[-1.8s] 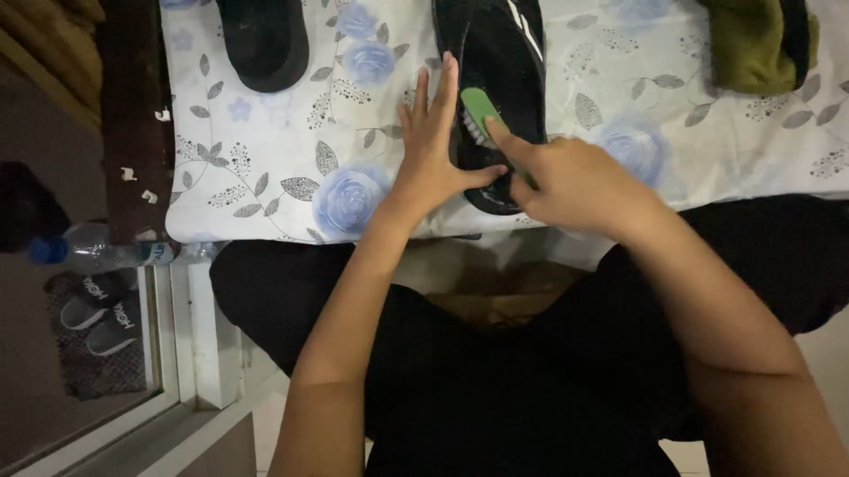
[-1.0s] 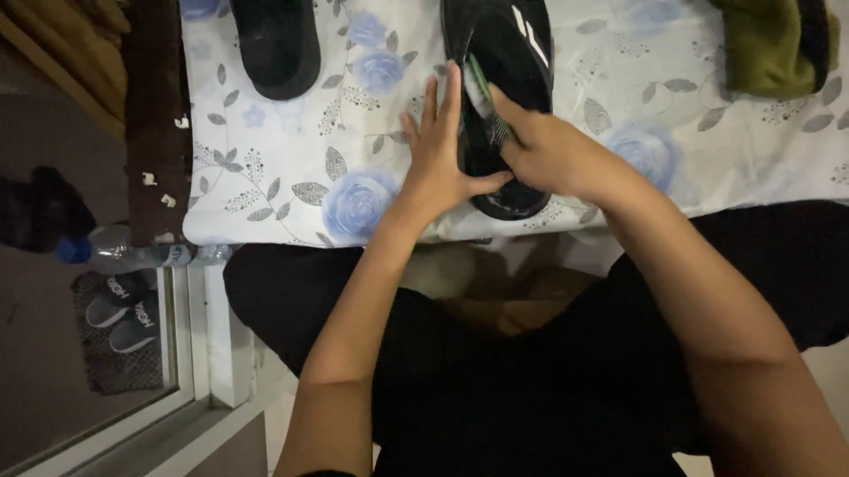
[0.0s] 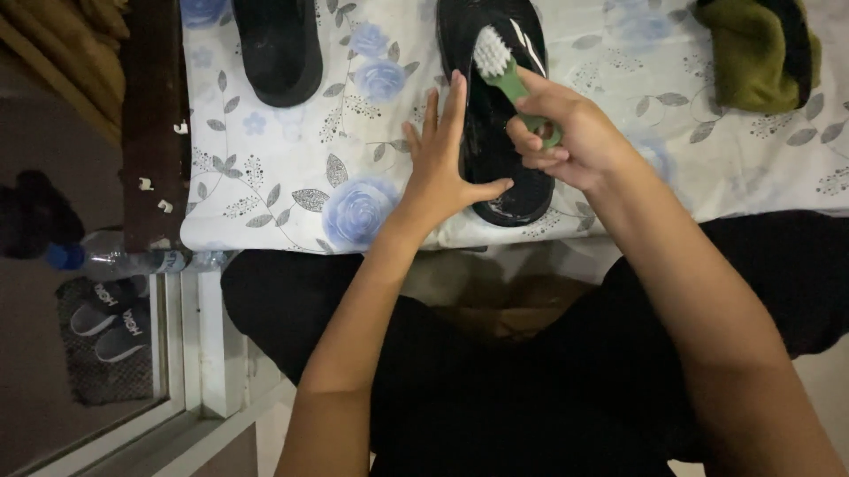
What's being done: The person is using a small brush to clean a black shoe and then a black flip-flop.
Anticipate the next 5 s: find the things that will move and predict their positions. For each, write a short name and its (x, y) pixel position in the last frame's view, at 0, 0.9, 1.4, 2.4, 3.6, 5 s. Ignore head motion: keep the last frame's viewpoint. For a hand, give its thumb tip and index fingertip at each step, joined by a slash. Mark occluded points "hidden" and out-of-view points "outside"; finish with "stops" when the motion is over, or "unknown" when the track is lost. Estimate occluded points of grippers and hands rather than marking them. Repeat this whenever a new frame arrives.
green scrub brush with white bristles: (511, 81) (514, 67) (496, 137) (501, 161) (500, 75) (490, 133)
left hand: (508, 187)/(463, 83) (506, 193)/(470, 85) (505, 193)/(466, 82) (510, 187)/(461, 79) (509, 188)/(459, 81) (510, 182)/(446, 82)
right hand: (524, 105)/(493, 75) (528, 94)/(502, 55) (531, 195)/(490, 123) (532, 221)/(518, 171) (513, 95)/(475, 57) (540, 180)/(484, 133)

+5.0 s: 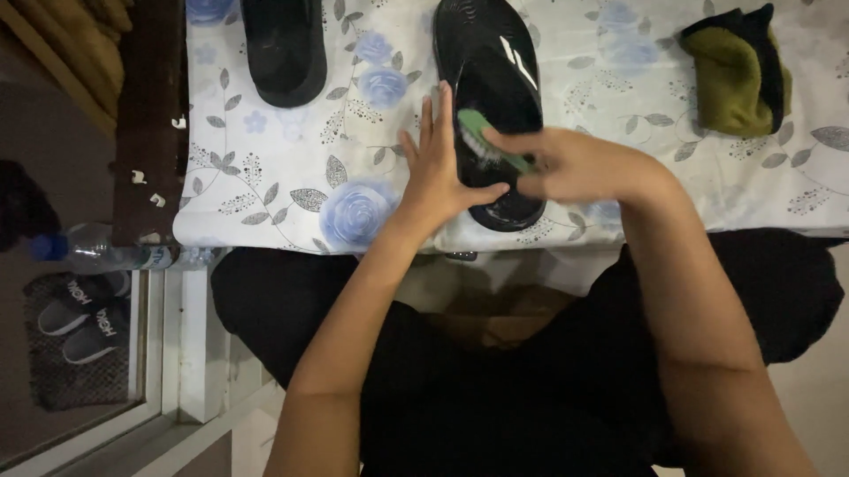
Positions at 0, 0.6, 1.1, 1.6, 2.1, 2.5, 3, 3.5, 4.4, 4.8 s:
green scrub brush with white bristles: (491, 143) (492, 135) (491, 123) (504, 89) (499, 94) (501, 151) (490, 145) (474, 118) (468, 112) (475, 108)
left hand: (505, 192)/(447, 93) (503, 193)/(456, 92) (504, 195)/(459, 92) (503, 198)/(462, 96) (502, 200)/(460, 98) (503, 199)/(457, 98) (505, 202)/(455, 100) (499, 205)/(452, 102) (512, 208)/(454, 113) (512, 206)/(453, 110)
right hand: (538, 190)/(485, 142) (513, 190)/(494, 135) (519, 179)/(496, 123) (516, 100)/(497, 74) (510, 111)/(477, 70) (550, 181)/(486, 148) (515, 199)/(495, 145) (497, 182)/(490, 121) (479, 151)/(477, 101) (477, 140)/(467, 88)

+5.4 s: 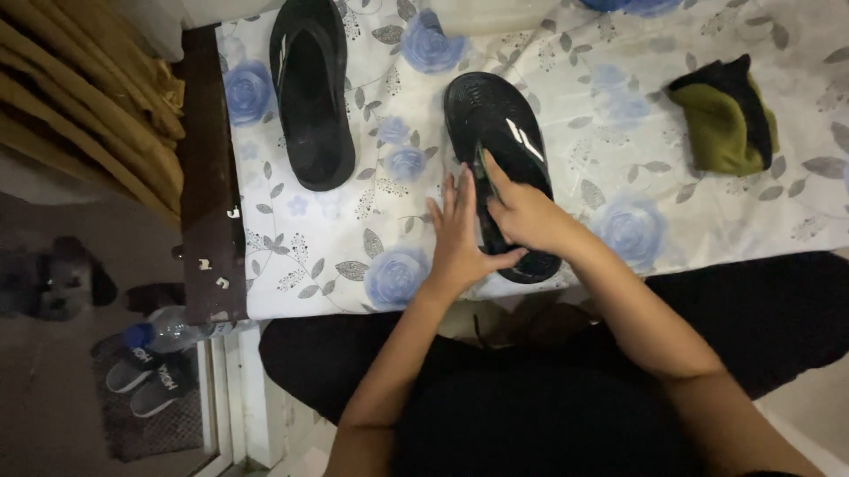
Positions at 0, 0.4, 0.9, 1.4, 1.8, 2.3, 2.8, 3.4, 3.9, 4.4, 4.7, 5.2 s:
green scrub brush with white bristles: (483, 172) (484, 171) (482, 174) (483, 168) (481, 187) (476, 189) (478, 187) (493, 180) (483, 177) (487, 182) (501, 225) (489, 188)
left hand: (524, 253)/(467, 169) (523, 257)/(464, 173) (524, 258)/(465, 173) (524, 260)/(465, 173) (521, 259)/(464, 175) (519, 253)/(465, 180) (520, 254)/(464, 178) (518, 255)/(461, 175) (511, 255)/(465, 175) (516, 249)/(467, 172) (507, 255)/(468, 172) (515, 255)/(464, 175)
right hand: (492, 206)/(488, 158) (496, 198)/(477, 147) (486, 205)/(481, 158) (494, 190)/(476, 140) (493, 228)/(479, 172) (490, 226)/(476, 175) (489, 223)/(473, 171) (494, 184)/(480, 175) (495, 221)/(489, 168) (494, 232)/(489, 190) (517, 286)/(504, 239) (493, 206)/(469, 175)

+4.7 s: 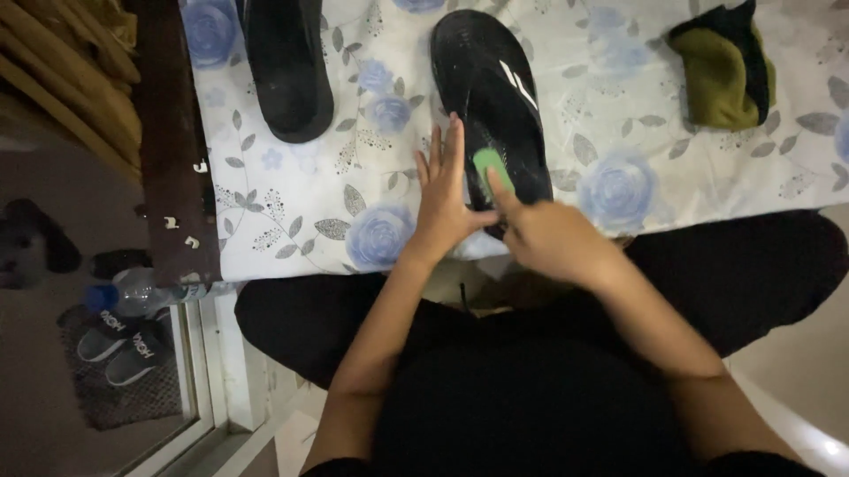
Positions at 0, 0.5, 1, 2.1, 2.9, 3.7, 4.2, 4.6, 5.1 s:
green scrub brush with white bristles: (495, 178) (483, 137) (488, 127) (499, 182) hidden (631, 71) (577, 131) (556, 129) (541, 132)
black flip-flop with white strap logo: (492, 123) (488, 121) (484, 123) (480, 126) (495, 107) (517, 80) (540, 89) (517, 88) (518, 87)
left hand: (499, 211)/(459, 121) (507, 210)/(455, 124) (513, 210)/(456, 128) (504, 212)/(452, 125) (472, 128)/(464, 139) (491, 179)/(472, 138) (506, 195)/(489, 156) (485, 182)/(461, 155) (484, 182)/(458, 158)
right hand: (511, 241)/(497, 192) (487, 157)/(460, 123) (489, 145)/(483, 133) (521, 213)/(517, 177) outside (646, 105)/(648, 95) (585, 169)/(578, 141) (570, 167)/(562, 137) (534, 181)/(538, 130)

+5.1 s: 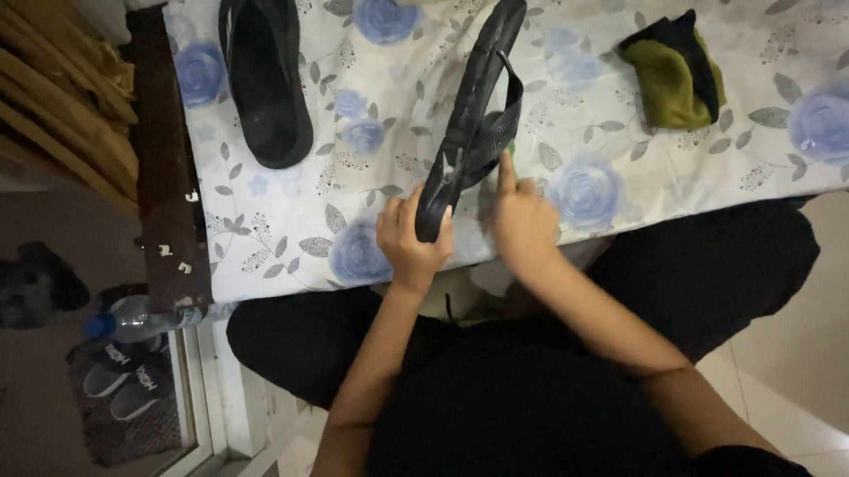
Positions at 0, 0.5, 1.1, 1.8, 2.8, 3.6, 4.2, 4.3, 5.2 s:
green scrub brush with white bristles: (508, 155) (478, 188) (476, 177) (485, 163) (514, 146) (484, 195) (488, 173) (514, 146) (528, 128)
left hand: (451, 206)/(425, 185) (450, 205)/(421, 209) (448, 200)/(421, 206) (450, 199)/(429, 212) stops
right hand: (506, 202)/(505, 154) (477, 253)/(482, 202) (474, 244)/(481, 191) (488, 217)/(487, 173) (519, 180)/(514, 150) (500, 240)/(491, 204) (503, 225)/(492, 184) (512, 186)/(505, 136) (534, 171)/(525, 121)

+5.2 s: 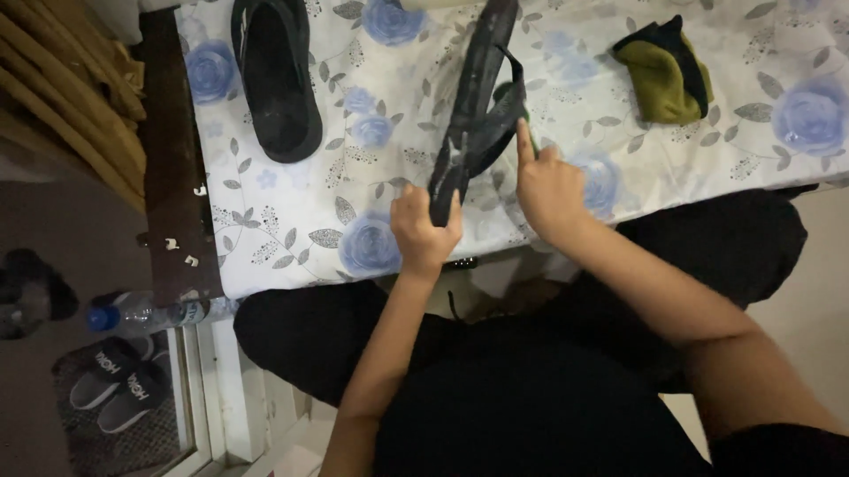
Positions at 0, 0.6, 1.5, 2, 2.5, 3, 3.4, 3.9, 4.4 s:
green scrub brush with white bristles: (527, 129) (527, 118) (488, 185) (480, 165) (491, 161) (497, 156) (508, 146) (494, 174) (487, 180)
left hand: (453, 188)/(435, 203) (460, 197)/(451, 209) (459, 197)/(446, 210) (451, 190)/(429, 204) (459, 194)/(438, 204) (458, 196)/(443, 205) (452, 194)/(442, 205) (451, 193)/(447, 214) (451, 192)/(440, 204)
right hand: (532, 169)/(523, 122) (534, 165)/(523, 115) (495, 237)/(493, 193) (484, 223)/(483, 175) (489, 202)/(491, 166) (489, 178)/(499, 160) (508, 170)/(503, 148) (504, 206)/(497, 180) (503, 212)/(500, 205)

